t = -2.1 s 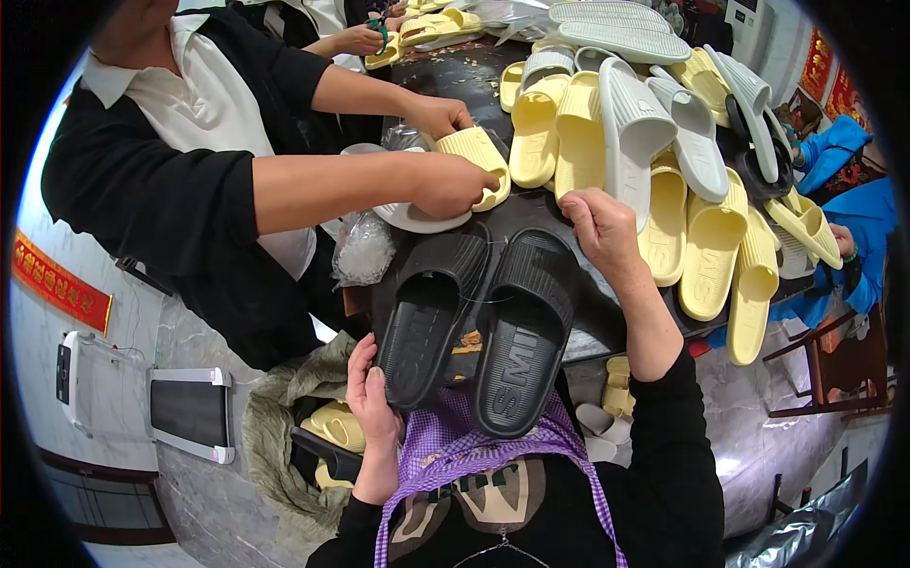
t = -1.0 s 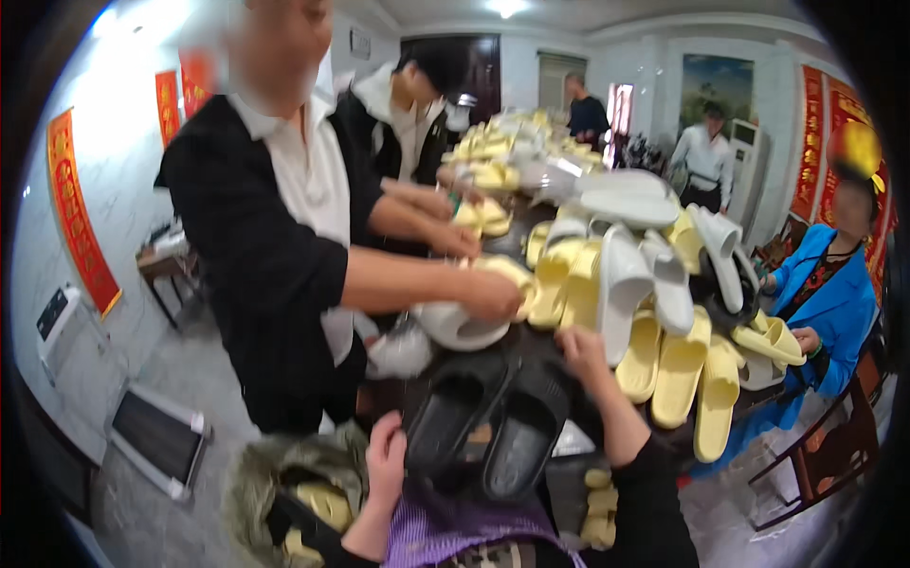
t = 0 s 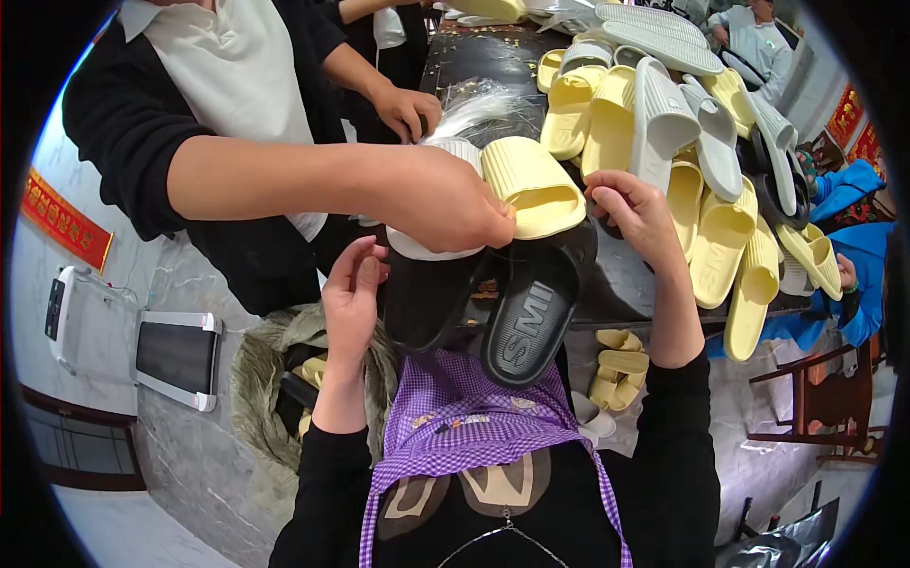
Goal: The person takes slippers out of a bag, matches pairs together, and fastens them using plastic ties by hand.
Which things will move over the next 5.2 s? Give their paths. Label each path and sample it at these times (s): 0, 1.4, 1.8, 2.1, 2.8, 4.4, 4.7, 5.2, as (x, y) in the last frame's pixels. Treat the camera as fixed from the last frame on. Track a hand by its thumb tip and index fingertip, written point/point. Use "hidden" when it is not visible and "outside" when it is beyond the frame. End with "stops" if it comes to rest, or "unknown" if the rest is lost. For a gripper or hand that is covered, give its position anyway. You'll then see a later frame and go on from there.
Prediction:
white ribbed slipper: (444, 159) (444, 159) (447, 188) (445, 203) (436, 184) (457, 192) (470, 168) (253, 168)
yellow ribbed slipper: (532, 185) (532, 185) (524, 197) (528, 205) (535, 173) (562, 173) (585, 161) (368, 133)
left hand: (372, 257)/(374, 239) (345, 241)/(349, 220) (409, 184)/(412, 157) (442, 180)/(437, 140) (431, 158)/(434, 146) (401, 106)/(412, 95) (320, 119)/(329, 100) (245, 313)/(247, 298)
right hand: (599, 190)/(589, 184) (599, 201)/(590, 196) (565, 210)/(558, 165) (542, 223)/(526, 163) (553, 203)/(535, 118) (507, 156)/(500, 154) (530, 136)/(522, 129) (292, 97)/(303, 87)

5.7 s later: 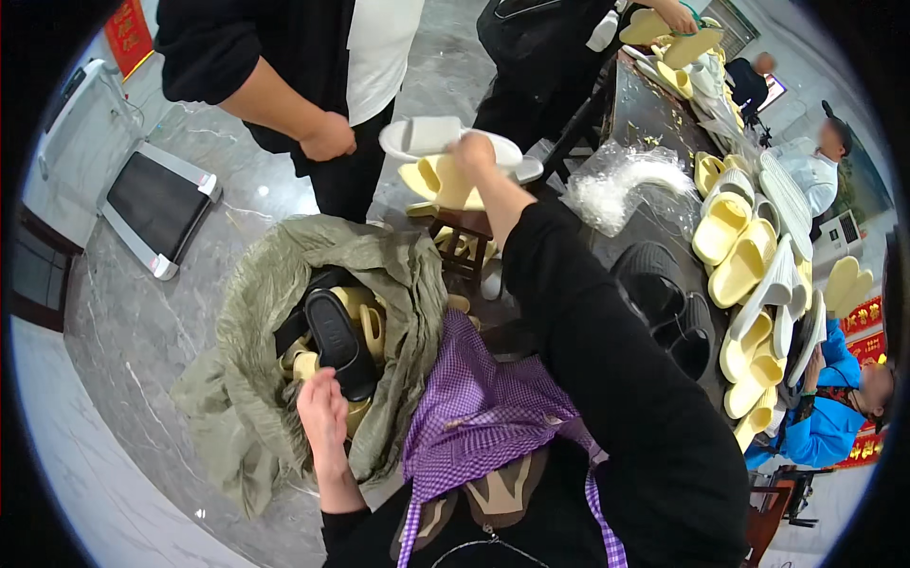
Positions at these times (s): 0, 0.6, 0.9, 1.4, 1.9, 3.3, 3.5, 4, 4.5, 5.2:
white ribbed slipper: (437, 141) (470, 185) (460, 197) stops
yellow ribbed slipper: (444, 182) (473, 233) (470, 230) (497, 172) stops
tied pair of black slippers: (665, 305) (665, 305) (665, 305) (665, 305) (665, 305) (649, 323) (659, 315) (674, 290) (668, 282) hidden
thin plastic tie: hidden (348, 356) (334, 365) (348, 367) hidden (576, 348) (572, 343) (536, 369) (534, 366) hidden
left hand: (326, 378)/(331, 371) (356, 373)/(360, 367) (352, 366)/(358, 360) (348, 391)/(352, 384) (407, 344)/(415, 340) (586, 358)/(582, 341) (574, 353)/(574, 342) (561, 351)/(564, 345) (556, 343)/(562, 341) (595, 349)/(590, 341)
right hand: (447, 146)/(458, 146) (478, 202)/(480, 201) (523, 197)/(523, 196) (490, 163)/(504, 161) (461, 170)/(470, 171) (665, 321)/(674, 322) (678, 311)/(686, 316) (699, 294)/(708, 299) (692, 287)/(701, 292) unknown

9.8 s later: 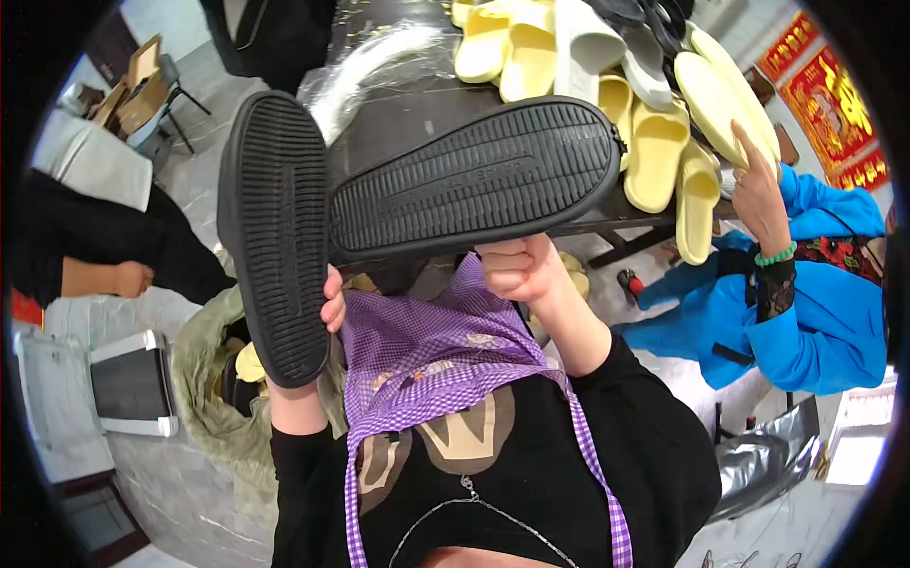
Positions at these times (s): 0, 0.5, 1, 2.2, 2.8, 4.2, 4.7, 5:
black slipper: (277, 234) (355, 188) (386, 170) (391, 145) (406, 153) (423, 155) (459, 135) (459, 135)
black slipper: (476, 177) (524, 183) (549, 189) (547, 135) (528, 150) (537, 172) (596, 139) (420, 107)
left hand: (257, 273)/(324, 267) (326, 237)/(374, 260) (348, 216)/(391, 250) (357, 161)/(402, 175) (367, 155)/(376, 156) (374, 170)/(387, 164) (488, 169)/(473, 131) (446, 128)/(415, 88)
right hand: (505, 205)/(514, 230) (554, 207)/(550, 219) (554, 219)/(567, 238) (581, 157)/(581, 166) (567, 168)/(564, 179) (570, 183)/(571, 197) (648, 128)/(663, 165) (473, 87)/(504, 143)

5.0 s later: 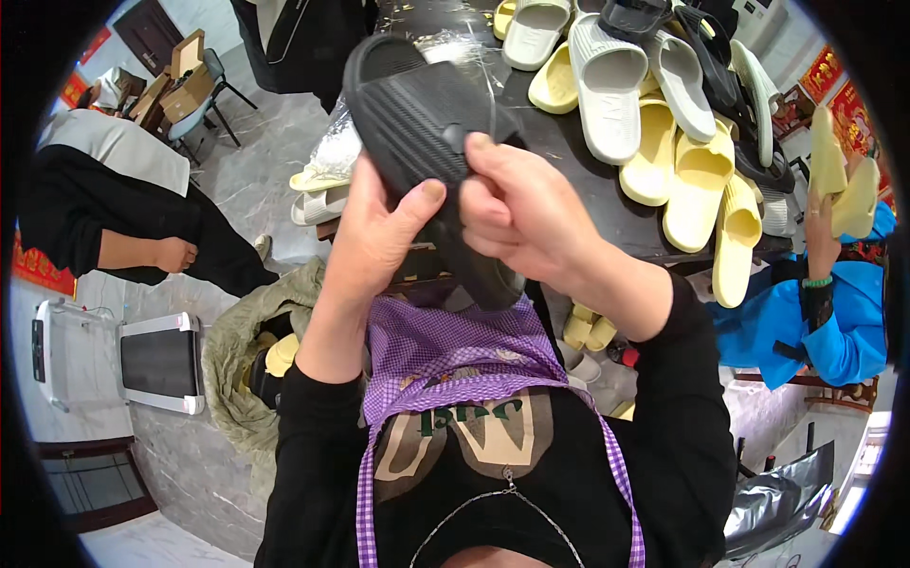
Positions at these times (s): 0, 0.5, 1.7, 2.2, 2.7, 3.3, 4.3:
black slipper: (500, 131) (500, 131) (500, 131) (500, 131) (488, 217) (297, 330) (307, 439)
black slipper: (429, 159) (568, 157) (429, 211) (348, 284) (333, 311) (331, 337) (321, 439)
left hand: (452, 190)/(431, 130) (473, 187)/(444, 126) (395, 241)/(395, 197) (278, 259)/(286, 241) (278, 303)/(279, 282) (286, 335)/(282, 317) (338, 451)/(333, 440)
right hand: (488, 133)/(518, 201) (601, 152)/(608, 195) (489, 274)/(500, 288) (519, 210)/(524, 208) (533, 177)/(528, 180) (384, 258)/(369, 239) (309, 417)/(302, 408)

